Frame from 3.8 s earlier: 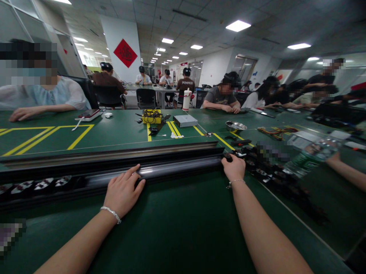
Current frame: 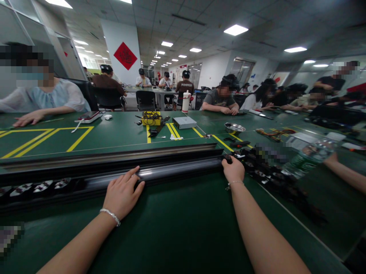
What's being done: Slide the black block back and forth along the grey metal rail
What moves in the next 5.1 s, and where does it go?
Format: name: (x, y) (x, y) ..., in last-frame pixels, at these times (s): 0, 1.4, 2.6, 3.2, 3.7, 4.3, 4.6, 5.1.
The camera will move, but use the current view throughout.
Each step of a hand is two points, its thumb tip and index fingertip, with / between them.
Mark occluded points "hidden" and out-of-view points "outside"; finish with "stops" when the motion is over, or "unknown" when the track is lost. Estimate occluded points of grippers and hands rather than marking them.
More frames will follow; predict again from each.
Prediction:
right hand: (225, 160)/(226, 158) (226, 160)/(228, 158) (228, 160)/(230, 158) (229, 160)/(232, 158) stops

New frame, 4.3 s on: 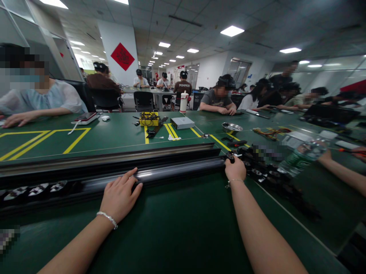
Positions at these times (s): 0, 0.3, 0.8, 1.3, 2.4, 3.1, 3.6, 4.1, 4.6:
right hand: (228, 160)/(231, 157) (228, 160)/(231, 157) (229, 160)/(232, 157) (229, 160)/(236, 157) (231, 160)/(234, 157) (231, 160)/(235, 158) (234, 161)/(232, 157) (232, 160)/(238, 153) (233, 161)/(237, 156)

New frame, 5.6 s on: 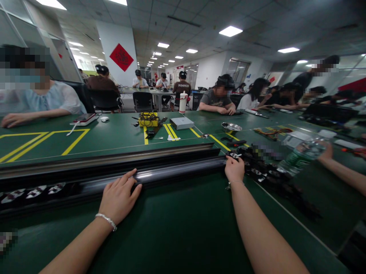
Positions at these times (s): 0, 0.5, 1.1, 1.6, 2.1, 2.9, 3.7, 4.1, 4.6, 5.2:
left hand: (140, 186)/(136, 187) (140, 186)/(136, 188) (140, 186)/(136, 188) (140, 186)/(136, 187) (140, 186)/(136, 187) (135, 182)/(134, 177) (90, 180)/(89, 174) (76, 183)/(74, 173) (76, 185)/(76, 176) (76, 185)/(78, 177)
right hand: (230, 160)/(227, 157) (230, 160)/(226, 156) (230, 158)/(227, 156) (229, 157)/(228, 156) (229, 158)/(233, 156) (233, 159)/(241, 155) (179, 168)/(178, 160) stops

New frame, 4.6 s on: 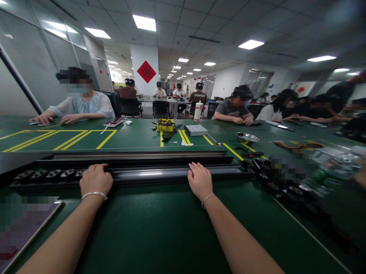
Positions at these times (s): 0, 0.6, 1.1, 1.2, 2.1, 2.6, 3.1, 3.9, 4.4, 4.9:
left hand: (106, 173)/(106, 167) (106, 173)/(107, 167) (105, 173)/(100, 164) (105, 173)/(99, 164) (106, 172)/(102, 167) stops
right hand: (191, 171)/(189, 165) (190, 172)/(188, 166) (175, 181)/(173, 171) (175, 181)/(173, 172) (177, 184)/(173, 174) stops

